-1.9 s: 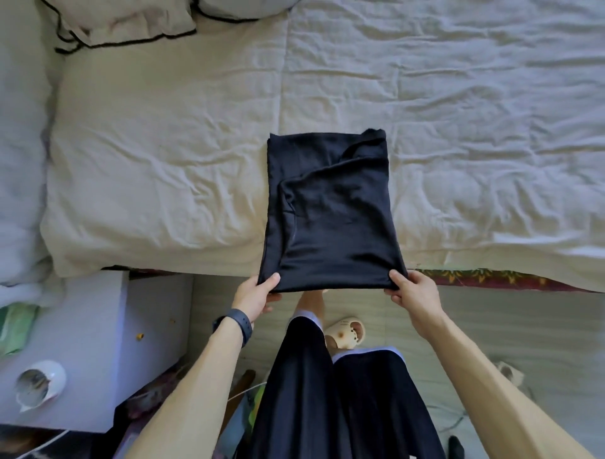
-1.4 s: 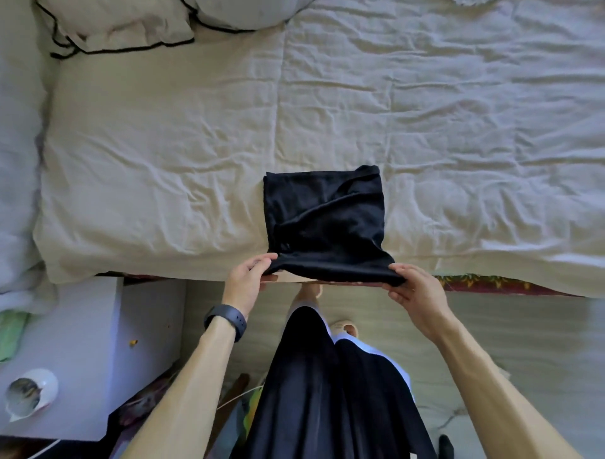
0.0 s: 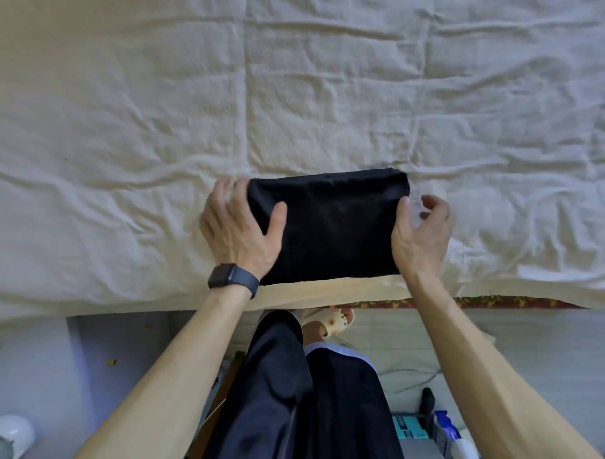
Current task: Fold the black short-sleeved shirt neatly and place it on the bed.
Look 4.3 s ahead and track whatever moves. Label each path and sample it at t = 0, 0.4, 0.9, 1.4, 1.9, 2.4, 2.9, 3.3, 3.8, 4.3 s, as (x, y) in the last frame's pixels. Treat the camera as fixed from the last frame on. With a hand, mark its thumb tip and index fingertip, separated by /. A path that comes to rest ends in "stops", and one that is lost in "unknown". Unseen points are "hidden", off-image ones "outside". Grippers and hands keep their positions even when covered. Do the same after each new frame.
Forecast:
black short-sleeved shirt: (327, 227) (325, 221) (326, 225) (326, 224) (325, 224) (344, 214) hidden hidden hidden hidden
left hand: (277, 205)/(243, 185) (309, 213)/(307, 176) (268, 222)/(229, 216) (267, 213)/(261, 218) (271, 215)/(239, 185) (277, 203)/(257, 178) unknown
right hand: (404, 200)/(420, 200) (357, 206)/(367, 173) (399, 202)/(418, 194) (392, 196)/(391, 188) (389, 198)/(395, 177) (423, 186)/(432, 163) unknown

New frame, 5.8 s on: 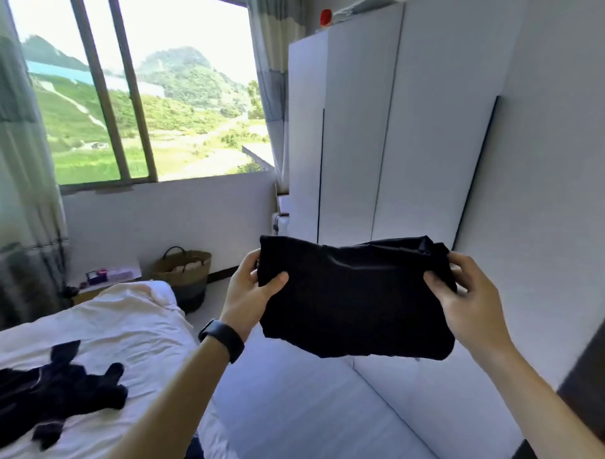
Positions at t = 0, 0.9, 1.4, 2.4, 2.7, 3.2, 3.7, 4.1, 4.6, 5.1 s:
black short-sleeved shirt: (355, 299) (275, 283) (240, 295) (175, 354) (161, 376) (161, 386) (160, 386) (156, 385) (158, 394) (158, 388)
left hand: (287, 273)/(278, 252) (239, 291)/(230, 285) (219, 308)/(209, 305) (168, 373)/(160, 393) (153, 397)/(143, 417) (145, 410)/(135, 435) (148, 407)/(149, 422) (154, 396)/(146, 420) (176, 390)/(181, 395) (182, 388)/(191, 405)
right hand: (428, 270)/(431, 254) (298, 255)/(295, 245) (250, 267)/(244, 262) (164, 330)/(158, 332) (146, 353)/(137, 355) (141, 365)/(137, 366) (131, 367)/(133, 366) (132, 363)/(134, 362) (166, 363)/(171, 365) (160, 351)/(166, 345)

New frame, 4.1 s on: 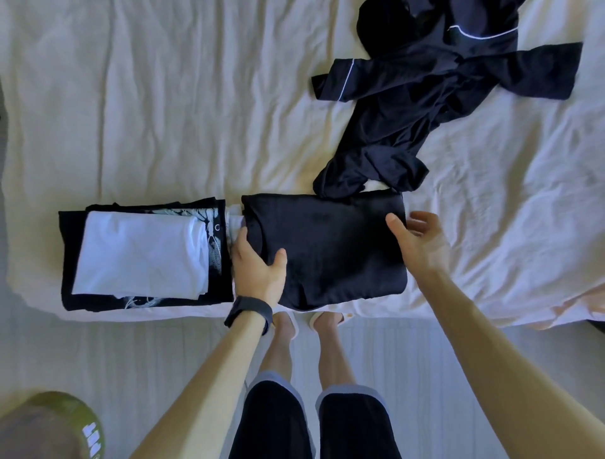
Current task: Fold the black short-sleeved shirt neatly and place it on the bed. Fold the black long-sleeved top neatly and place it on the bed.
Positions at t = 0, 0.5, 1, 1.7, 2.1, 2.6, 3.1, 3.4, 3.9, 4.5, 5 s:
black long-sleeved top: (386, 134) (386, 134) (386, 134) (386, 134) (386, 134) (386, 134) (377, 127) outside hidden hidden hidden
left hand: (280, 248)/(247, 228) (287, 281)/(282, 285) (276, 295)/(243, 298) (304, 234)/(283, 206) (304, 263)/(287, 229) (303, 259)/(283, 226) (238, 219)/(232, 184) (171, 254)/(182, 210) unknown
right hand: (390, 216)/(407, 216) (362, 275)/(366, 281) (398, 273)/(417, 285) (360, 222)/(375, 194) (357, 250)/(379, 218) (362, 240)/(384, 218) (375, 133)/(382, 114) outside unknown

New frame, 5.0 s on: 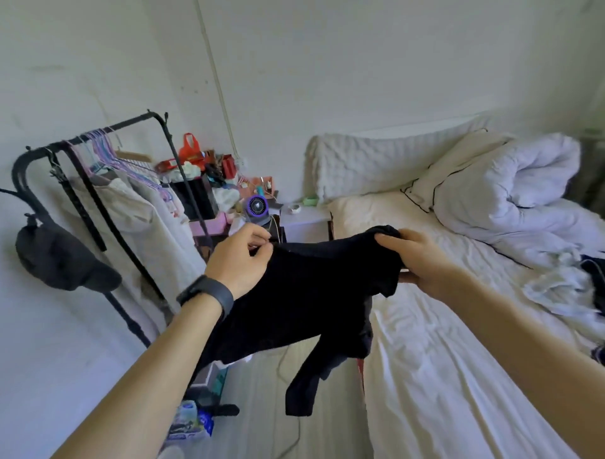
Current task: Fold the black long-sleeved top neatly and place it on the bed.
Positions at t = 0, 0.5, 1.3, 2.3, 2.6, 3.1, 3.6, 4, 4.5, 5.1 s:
black long-sleeved top: (307, 298) (393, 243) (437, 210) (415, 160) (419, 154) (403, 138) (402, 139) (402, 136) (393, 146) (401, 139)
left hand: (270, 244)/(271, 238) (388, 165)/(375, 181) (451, 162)/(455, 161) (438, 111)/(445, 111) (416, 137)/(427, 142) (412, 102)/(421, 108) (415, 101)/(407, 105) (406, 89)/(410, 97) (407, 99)/(416, 98) (421, 75)/(424, 78)
right hand: (376, 236)/(374, 240) (407, 175)/(409, 176) (461, 192)/(456, 193) (440, 114)/(441, 108) (441, 102)/(439, 98) (424, 79)/(423, 72) (424, 88)/(419, 82) (434, 111)/(431, 101) (418, 92)/(413, 85) (413, 94)/(410, 90)

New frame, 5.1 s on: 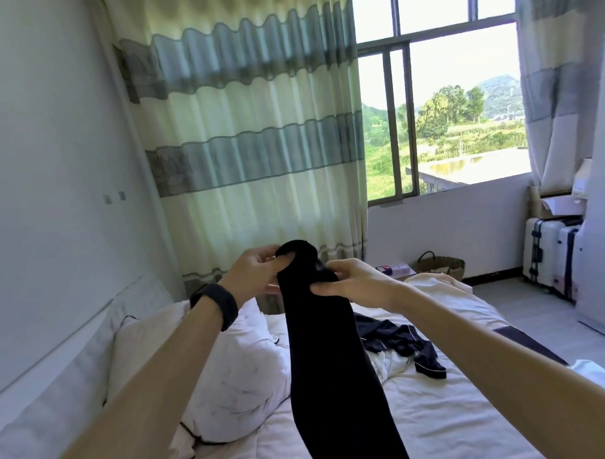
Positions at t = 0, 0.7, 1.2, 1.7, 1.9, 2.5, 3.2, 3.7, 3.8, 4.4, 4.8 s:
black long-sleeved top: (333, 369) (293, 369) (279, 383) (237, 397) (253, 405) outside outside outside outside outside outside
left hand: (292, 255)/(297, 257) (292, 241)/(297, 255) (218, 254)/(224, 271) (136, 288)/(141, 307) (139, 309)/(149, 326) outside/(182, 453) outside (148, 416)/(160, 427) (158, 425)/(170, 434) outside outside
right hand: (311, 286)/(307, 283) (290, 277)/(304, 281) (325, 324)/(328, 318) (331, 311)/(328, 307) (339, 315)/(337, 322) (333, 410)/(356, 413) (402, 430)/(405, 428) (390, 378)/(390, 377) (395, 379)/(397, 377) outside outside

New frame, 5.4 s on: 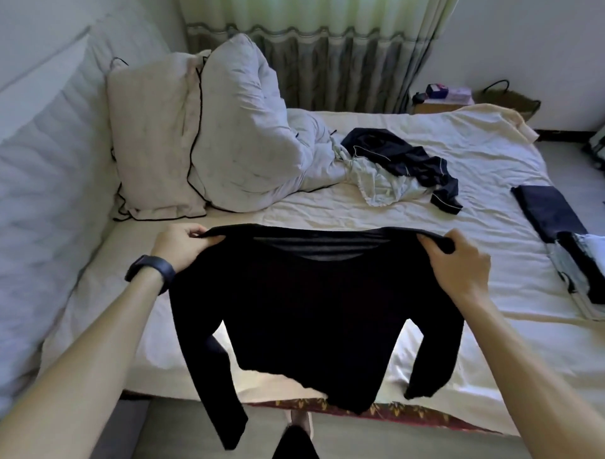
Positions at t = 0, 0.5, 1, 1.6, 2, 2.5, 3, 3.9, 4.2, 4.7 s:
black long-sleeved top: (317, 312) (315, 261) (314, 279) (316, 284) (317, 293) (316, 303) (317, 307) (318, 310) (317, 309) (320, 314)
left hand: (226, 236)/(218, 242) (268, 187)/(264, 179) (290, 329)/(279, 306) (261, 351)/(262, 346) (254, 370)/(258, 363) (258, 396)/(254, 385) (258, 400)/(255, 391) (225, 392)/(231, 383) (219, 411)/(236, 396) (231, 425)/(242, 413)
right hand: (423, 231)/(441, 253) (365, 196)/(377, 185) (343, 335)/(360, 323) (364, 358)/(362, 355) (389, 368)/(387, 367) (375, 394)/(372, 386) (384, 387)/(383, 377) (390, 420)/(379, 402) (398, 417)/(392, 395) (404, 436)/(396, 429)

